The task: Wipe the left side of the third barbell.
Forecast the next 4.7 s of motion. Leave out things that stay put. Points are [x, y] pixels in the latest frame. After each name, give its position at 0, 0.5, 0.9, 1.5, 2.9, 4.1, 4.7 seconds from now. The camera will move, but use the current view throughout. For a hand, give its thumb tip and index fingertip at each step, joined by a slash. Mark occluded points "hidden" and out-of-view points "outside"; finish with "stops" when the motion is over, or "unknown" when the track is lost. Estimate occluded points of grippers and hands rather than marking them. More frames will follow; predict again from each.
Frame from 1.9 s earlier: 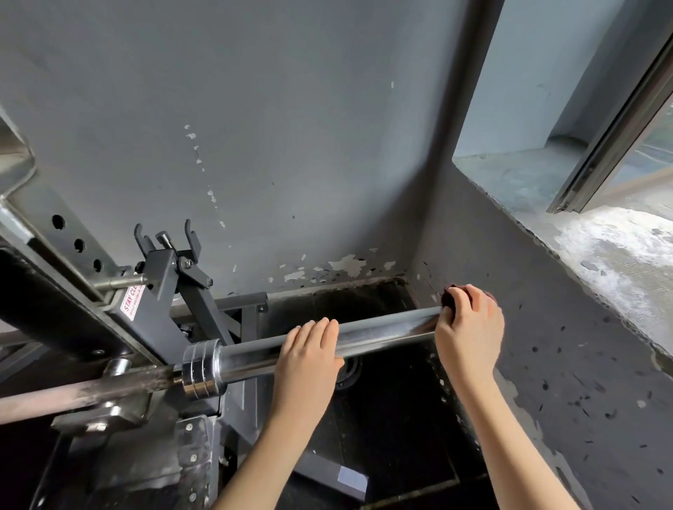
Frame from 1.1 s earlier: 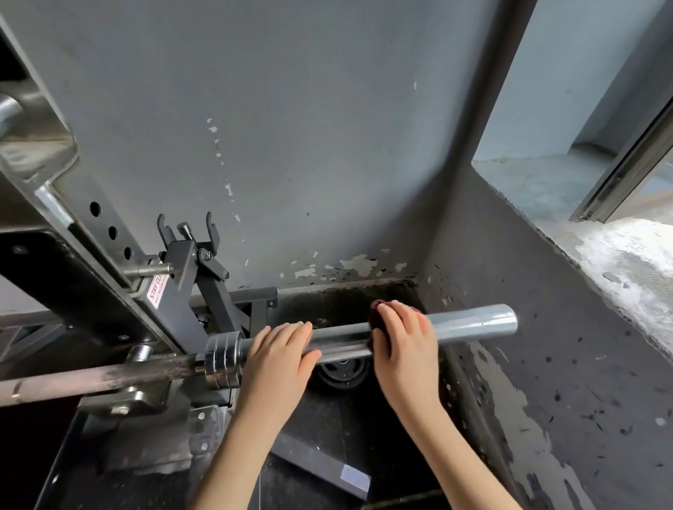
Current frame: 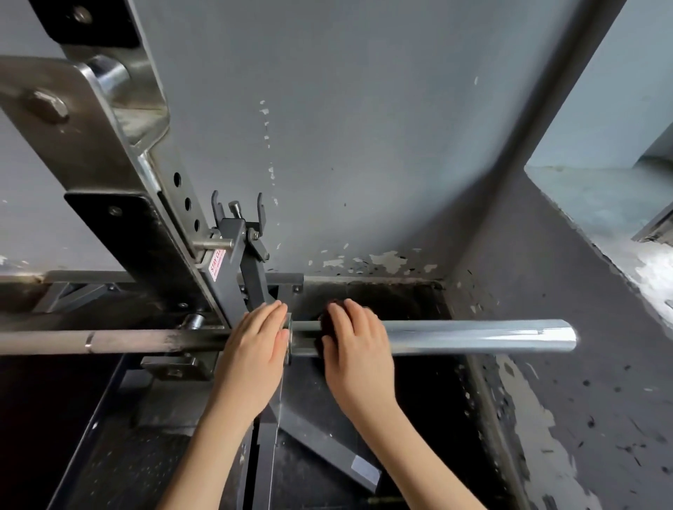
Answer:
dark red cloth: [331, 324] [307, 331] [326, 333] [314, 336] [392, 334] [481, 330] [487, 329]
left hand: [284, 324]/[282, 302] [282, 326]/[285, 300] [291, 341]/[292, 294] [284, 381]/[285, 319] [336, 371]/[332, 331] [415, 355]/[409, 307] [419, 343]/[416, 321]
right hand: [330, 337]/[334, 312] [319, 342]/[317, 315] [335, 336]/[329, 313] [327, 342]/[322, 320] [410, 342]/[401, 335] [499, 339]/[490, 323] [493, 337]/[490, 324]

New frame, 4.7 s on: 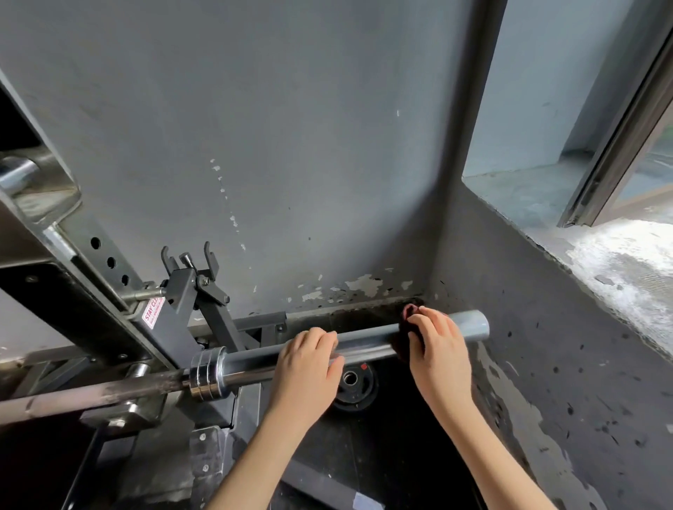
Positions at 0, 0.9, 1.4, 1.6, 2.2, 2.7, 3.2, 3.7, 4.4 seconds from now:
dark red cloth: [409, 330] [453, 319] [400, 326] [419, 321] [359, 340] [348, 337] [298, 348] [271, 359] [241, 362]
left hand: [343, 353]/[341, 334] [358, 349]/[347, 343] [353, 385]/[344, 342] [350, 370]/[346, 336] [308, 363]/[305, 340] [303, 368]/[306, 348] [231, 372]/[229, 346] [213, 356]/[216, 323] [220, 370]/[225, 327]
right hand: [416, 336]/[411, 324] [469, 322]/[461, 310] [406, 333]/[401, 313] [425, 322]/[422, 314] [372, 349]/[366, 327] [357, 335]/[353, 322] [305, 349]/[298, 334] [282, 365]/[274, 342] [249, 365]/[242, 346]

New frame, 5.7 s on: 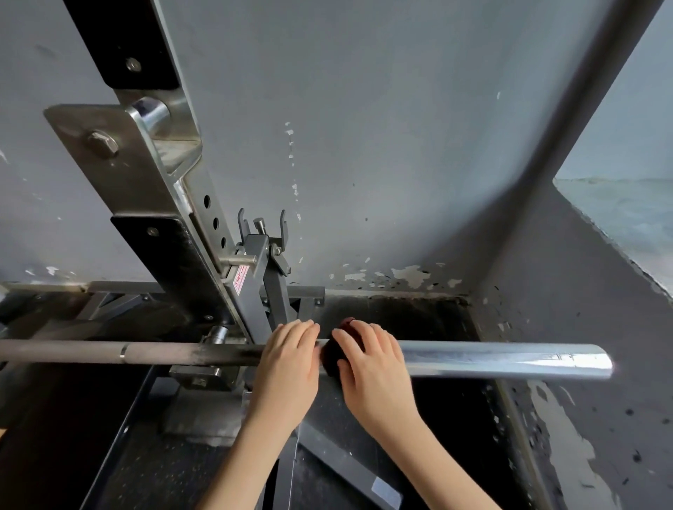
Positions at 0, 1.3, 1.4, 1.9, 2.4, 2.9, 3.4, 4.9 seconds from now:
dark red cloth: [336, 347] [440, 351] [433, 355] [460, 341] [499, 353] [575, 349] [549, 344] [409, 345]
left hand: [316, 349]/[314, 332] [361, 364]/[350, 340] [363, 361]/[351, 340] [405, 364]/[395, 339] [428, 368]/[415, 343] [425, 367]/[413, 344] [425, 366]/[413, 345] [312, 361]/[311, 340]
right hand: [344, 363]/[339, 339] [452, 350]/[447, 341] [427, 350]/[430, 346] [451, 370]/[449, 353] [484, 359]/[490, 354] [564, 365]/[560, 353] [546, 357]/[545, 337] [410, 352]/[413, 332]

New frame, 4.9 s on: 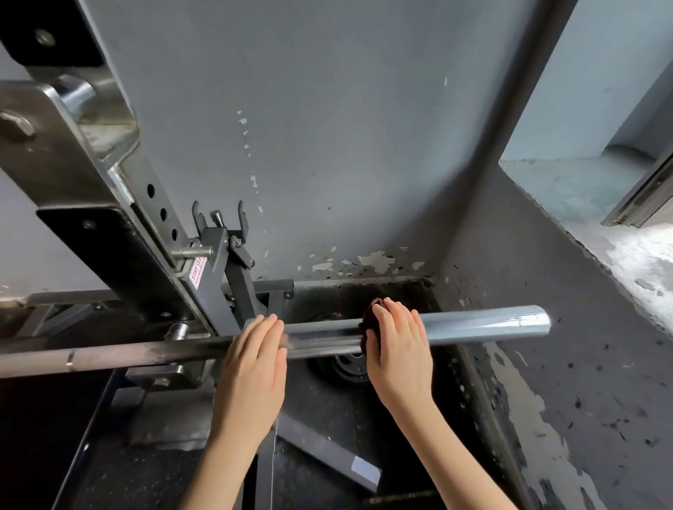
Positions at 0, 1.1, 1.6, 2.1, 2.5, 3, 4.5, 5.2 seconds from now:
dark red cloth: [373, 322] [293, 331] [337, 454] outside hidden hidden hidden hidden
left hand: [278, 347]/[276, 328] [259, 367]/[261, 341] outside/[247, 472] unknown
right hand: [374, 328]/[376, 310] [298, 371]/[288, 348] [339, 466]/[317, 432] outside unknown

